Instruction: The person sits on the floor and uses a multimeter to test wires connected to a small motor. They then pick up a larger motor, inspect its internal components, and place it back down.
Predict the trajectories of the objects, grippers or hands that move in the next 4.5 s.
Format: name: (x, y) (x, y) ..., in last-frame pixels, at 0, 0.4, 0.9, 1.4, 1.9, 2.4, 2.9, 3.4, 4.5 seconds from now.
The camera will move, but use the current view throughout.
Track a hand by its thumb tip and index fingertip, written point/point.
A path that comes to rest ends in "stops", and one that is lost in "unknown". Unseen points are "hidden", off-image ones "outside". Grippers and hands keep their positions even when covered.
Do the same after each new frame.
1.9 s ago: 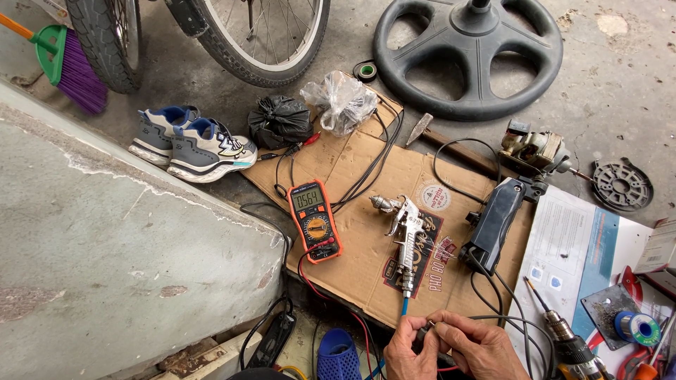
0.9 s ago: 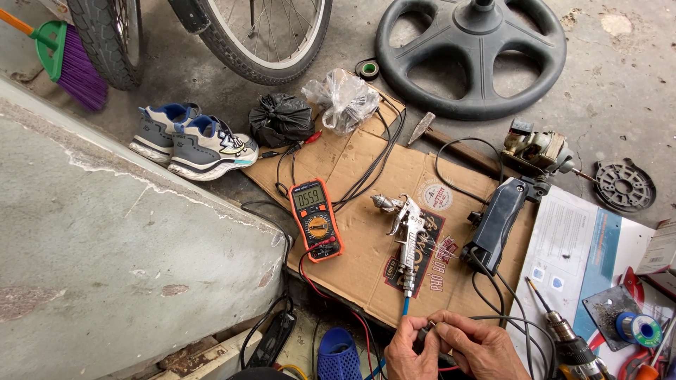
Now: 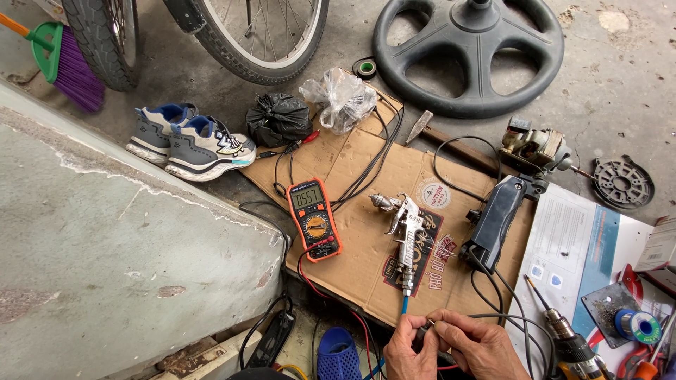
power plug with black cord: (423, 331) (422, 332) (430, 334) (419, 325) (409, 321) (418, 326) (415, 327) (434, 335) (425, 378)
red multimeter probe: (435, 324) (436, 323) (444, 325) (449, 313) (448, 305) (457, 313) (456, 314) (469, 351) (456, 379)
left hand: (434, 327)/(431, 328) (434, 327)/(431, 328) (443, 328)/(439, 331) (433, 316)/(430, 315) (421, 311)/(419, 309) (429, 316)/(429, 313) (430, 316)/(429, 312) (451, 328)/(447, 324) (448, 374)/(448, 368)
right hand: (441, 324)/(427, 319) (442, 322)/(427, 320) (452, 326)/(438, 319) (464, 305)/(449, 296) (466, 216)/(472, 218) (472, 208)/(469, 215) (463, 210)/(459, 212) (514, 326)/(503, 309) outside/(446, 369)

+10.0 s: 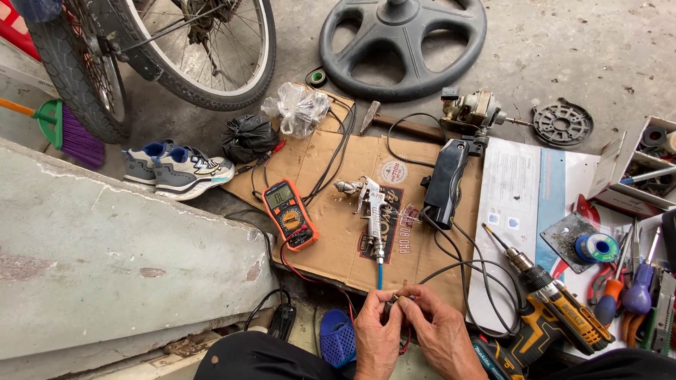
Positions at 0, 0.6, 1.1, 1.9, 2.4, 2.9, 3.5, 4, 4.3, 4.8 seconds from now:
power plug with black cord: (389, 306) (387, 309) (388, 307) (389, 306) (389, 306) (390, 306) (389, 305) (388, 306) (389, 301) (327, 265)
red multimeter probe: (406, 299) (406, 301) (405, 299) (405, 299) (406, 299) (406, 299) (406, 298) (404, 299) (409, 298) (419, 301)
left hand: (402, 300)/(401, 298) (400, 303)/(399, 302) (401, 302)/(401, 300) (401, 301)/(401, 300) (401, 300)/(401, 300) (401, 300)/(401, 300) (401, 300)/(400, 300) (401, 299)/(400, 300) (403, 293)/(402, 293) (336, 256)/(340, 256)
right hand: (404, 304)/(397, 302) (402, 305)/(395, 305) (404, 305)/(395, 302) (404, 303)/(396, 301) (404, 303)/(396, 303) (405, 304)/(396, 302) (404, 302)/(396, 301) (404, 302)/(395, 301) (414, 291)/(406, 294) (414, 315)/(408, 307)

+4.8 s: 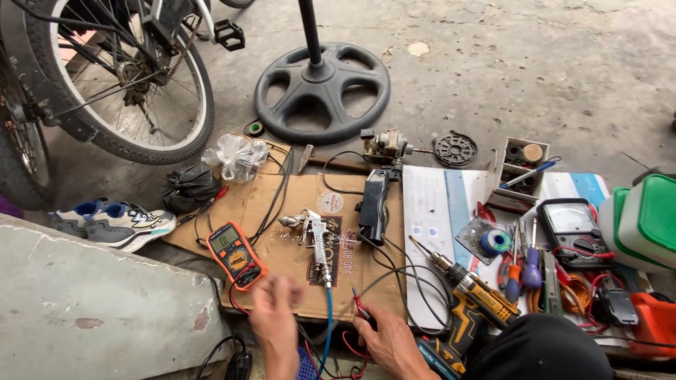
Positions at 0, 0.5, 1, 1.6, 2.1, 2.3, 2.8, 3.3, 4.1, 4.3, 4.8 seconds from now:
fan motor with black neck housing: (378, 180) (378, 180) (378, 180) (365, 183) (360, 179) (368, 174) (373, 170) (379, 158) (372, 223) (374, 233) (374, 239)
power plug with black cord: (277, 296) (300, 241) (287, 238) stops
red multimeter probe: (361, 308) (334, 356) (341, 353) (349, 348) hidden hidden hidden hidden hidden hidden hidden
left hand: (280, 278)/(285, 279) (315, 232)/(324, 245) (370, 253)/(374, 249) (290, 283)/(290, 257) (340, 223)/(326, 202) (352, 217)/(339, 183) (369, 198)/(350, 188) (381, 193)/(372, 196) (376, 293)/(338, 256) (378, 292)/(342, 258) (383, 287)/(348, 260)
right hand: (357, 320)/(352, 316) outside/(346, 348) (456, 250)/(457, 237) (454, 262)/(458, 252) (422, 238)/(424, 220) (428, 247)/(432, 227) (427, 243)/(430, 229) (424, 229)/(427, 223) (345, 254)/(352, 253) (352, 259)/(357, 259) (363, 263)/(373, 264)

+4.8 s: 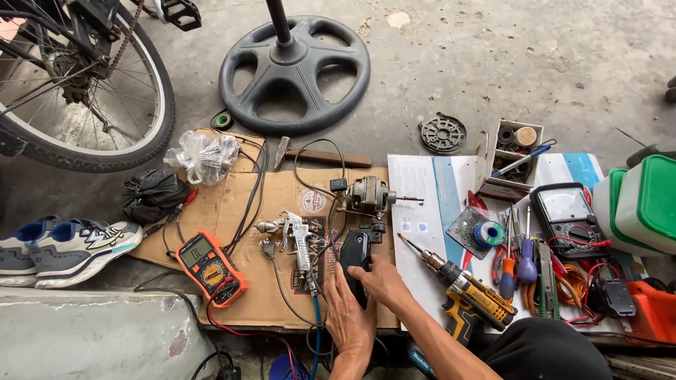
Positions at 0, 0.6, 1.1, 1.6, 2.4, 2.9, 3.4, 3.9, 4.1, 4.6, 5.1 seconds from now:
fan motor with black neck housing: (361, 239) (360, 239) (358, 240) (359, 240) (360, 233) (360, 232) (367, 228) (373, 258) (373, 293) (338, 324) (343, 314)
left hand: (374, 289)/(334, 264) (373, 297)/(338, 266) (374, 298)/(338, 267) (374, 298)/(337, 268) (319, 182)/(322, 189) (347, 224)/(355, 238) (362, 222)/(363, 234) (358, 242)/(394, 247) (371, 276)/(386, 247) (351, 312)/(329, 280) (354, 308)/(329, 282)
right hand: (350, 267)/(362, 265) (449, 275)/(454, 256) (451, 277)/(454, 261) (449, 276)/(450, 260) (378, 260)/(385, 256) (359, 245)/(366, 250) (350, 239)/(362, 247) (403, 293)/(374, 283) (431, 319)/(393, 292) (360, 376)/(350, 329) outside/(361, 329)

